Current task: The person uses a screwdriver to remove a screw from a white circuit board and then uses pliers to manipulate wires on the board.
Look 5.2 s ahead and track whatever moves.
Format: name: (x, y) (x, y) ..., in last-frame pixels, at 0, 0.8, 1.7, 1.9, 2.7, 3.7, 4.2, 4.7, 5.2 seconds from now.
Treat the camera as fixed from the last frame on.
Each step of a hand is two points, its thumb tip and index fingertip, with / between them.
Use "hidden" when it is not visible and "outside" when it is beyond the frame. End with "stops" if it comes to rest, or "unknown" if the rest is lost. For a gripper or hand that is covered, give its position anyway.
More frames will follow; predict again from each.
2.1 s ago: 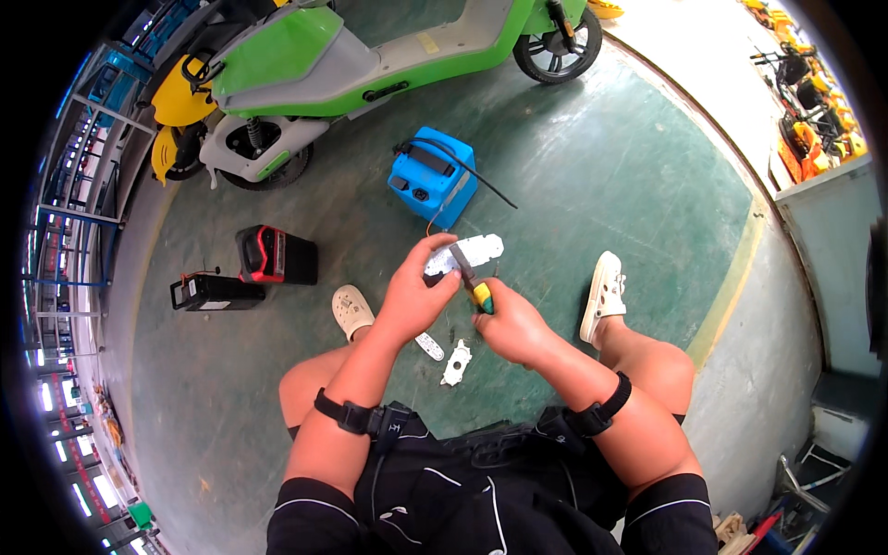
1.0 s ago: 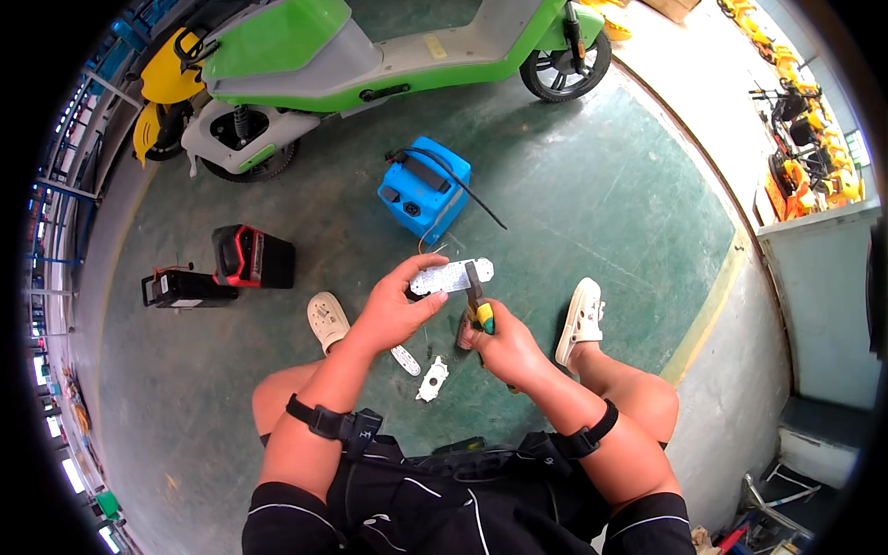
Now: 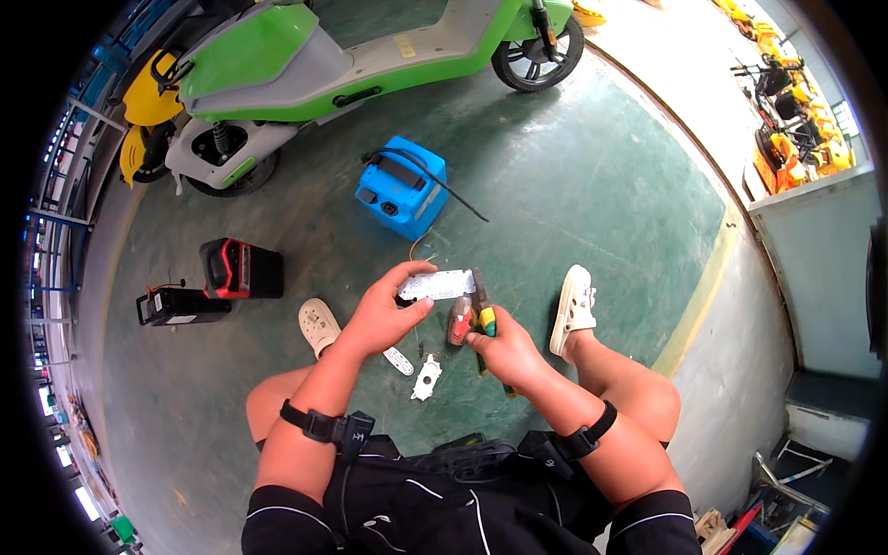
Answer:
pliers with yellow-green handles: (484, 316) (471, 319) (464, 313) (460, 315) (458, 316) (459, 314) stops
left hand: (433, 303)/(434, 270) (431, 308)/(428, 273) (425, 308)/(418, 270) (422, 307)/(415, 271) (427, 302)/(417, 274) (428, 304)/(416, 277) stops
right hand: (469, 336)/(477, 314) (458, 341)/(468, 321) (453, 335)/(467, 320) (453, 338)/(462, 319) (454, 340)/(460, 310) (452, 337)/(463, 303) stops

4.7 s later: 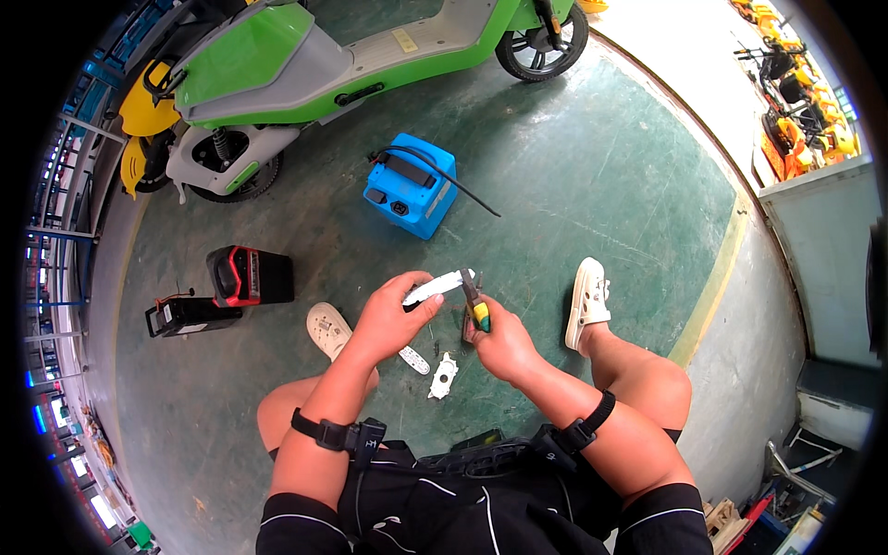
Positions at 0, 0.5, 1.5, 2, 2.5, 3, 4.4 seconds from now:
pliers with yellow-green handles: (479, 311) (478, 309) (470, 314) (467, 319) stops
right hand: (471, 336)/(479, 299) (469, 335)/(478, 300) (461, 338)/(467, 310) (457, 344)/(463, 317) stops

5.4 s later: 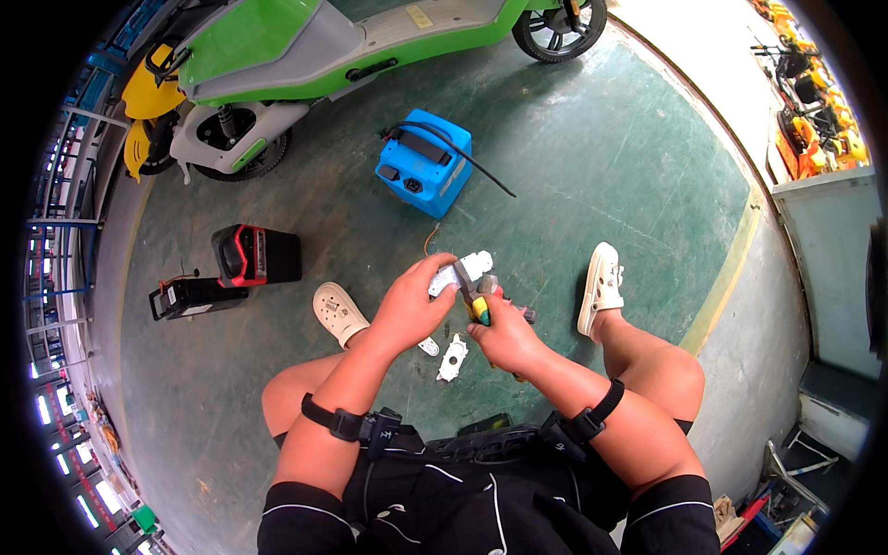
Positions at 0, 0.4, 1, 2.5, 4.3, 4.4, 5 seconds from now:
white circuit board with wires: (461, 273) (460, 274) (459, 276) (456, 260) (450, 260) (449, 260) (456, 248)
left hand: (453, 288)/(452, 261) (450, 286)/(450, 261) (451, 287)/(450, 262) (440, 275)/(441, 251) (440, 266)/(439, 250) (440, 266)/(438, 250) (422, 249)/(437, 237)

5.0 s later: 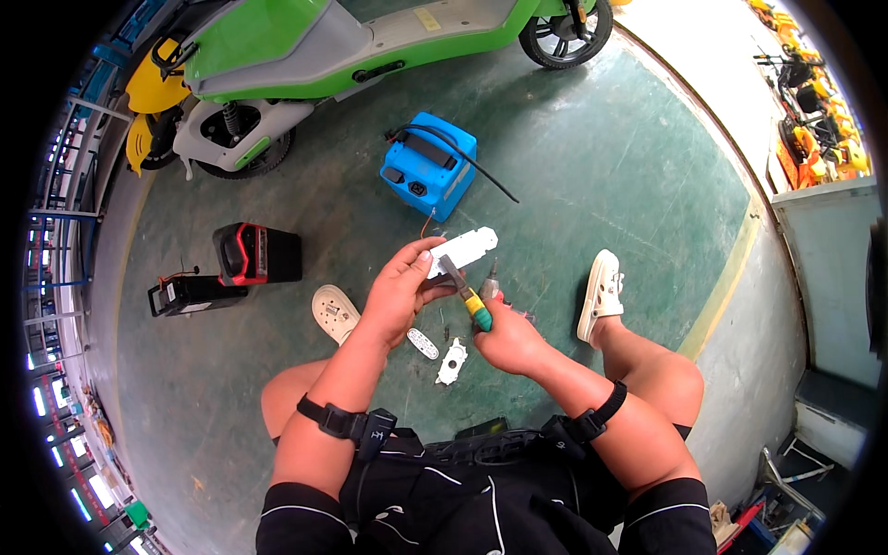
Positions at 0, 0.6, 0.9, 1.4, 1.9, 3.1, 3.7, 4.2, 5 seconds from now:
white circuit board with wires: (461, 251) (461, 248) (463, 251) (464, 250) (467, 249) (466, 250) (451, 234) (448, 231) (458, 239)
left hand: (427, 252)/(442, 240) (436, 257)/(443, 243) (439, 260)/(444, 245) (446, 267)/(448, 247) (442, 265)/(442, 245) (445, 269)/(444, 264) (437, 262)/(436, 253) (444, 266)/(441, 258) (451, 273)/(450, 266)

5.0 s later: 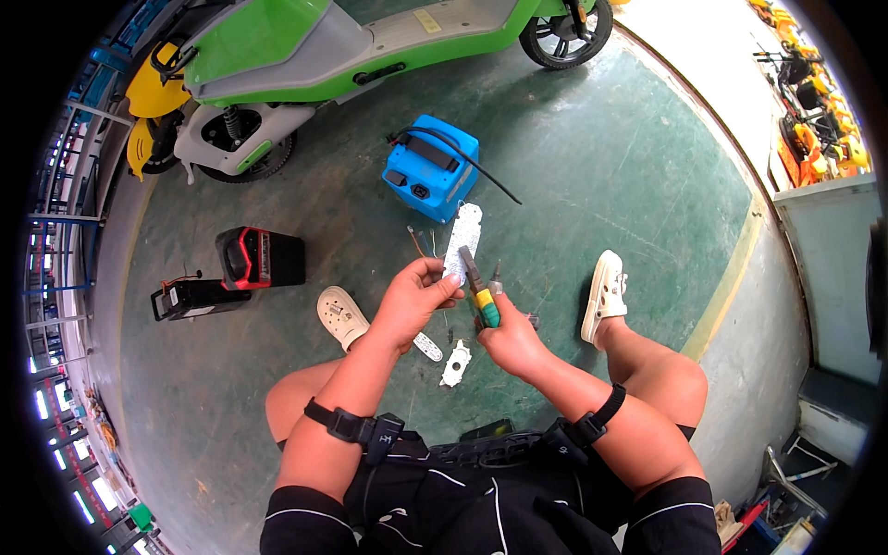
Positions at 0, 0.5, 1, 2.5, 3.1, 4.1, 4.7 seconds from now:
right hand: (484, 332)/(485, 314) (484, 334)/(482, 312) (493, 320)/(498, 282) (496, 324)/(498, 286) (486, 329)/(491, 289) (473, 332)/(482, 294) (501, 322)/(506, 278)

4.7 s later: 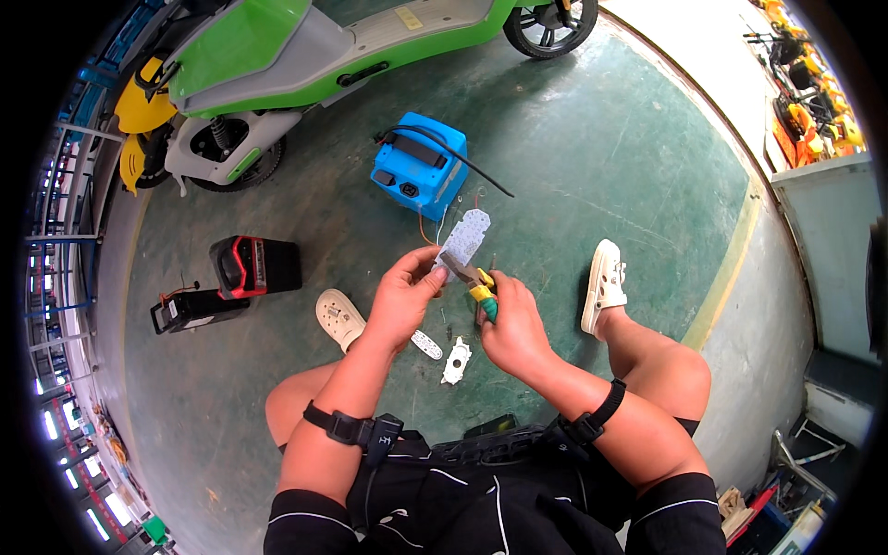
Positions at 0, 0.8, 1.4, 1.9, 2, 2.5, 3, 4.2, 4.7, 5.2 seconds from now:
white circuit board with wires: (462, 243) (457, 246) (443, 260) (439, 266) (440, 263) (439, 244) (438, 235) (431, 228) (449, 243) (434, 240)
pliers with yellow-green handles: (483, 287) (479, 288) (487, 275) (486, 272) (487, 271) (489, 271) (501, 259) (483, 280) (475, 294) (473, 287)
left hand: (444, 270)/(443, 253) (436, 271)/(437, 250) (430, 269)/(431, 249) (431, 268)/(432, 247) (430, 268)/(432, 248) (427, 262)/(427, 241) (420, 258)/(420, 239) (419, 255)/(424, 240) (432, 268)/(442, 256) (426, 264)/(435, 254)
right hand: (495, 319)/(497, 274) (496, 316)/(497, 275) (511, 288)/(509, 255) (512, 284)/(510, 244) (512, 284)/(510, 242) (515, 286)/(511, 239) (521, 294)/(522, 237) (465, 299)/(467, 300) (472, 329)/(498, 295) (472, 316)/(491, 284)

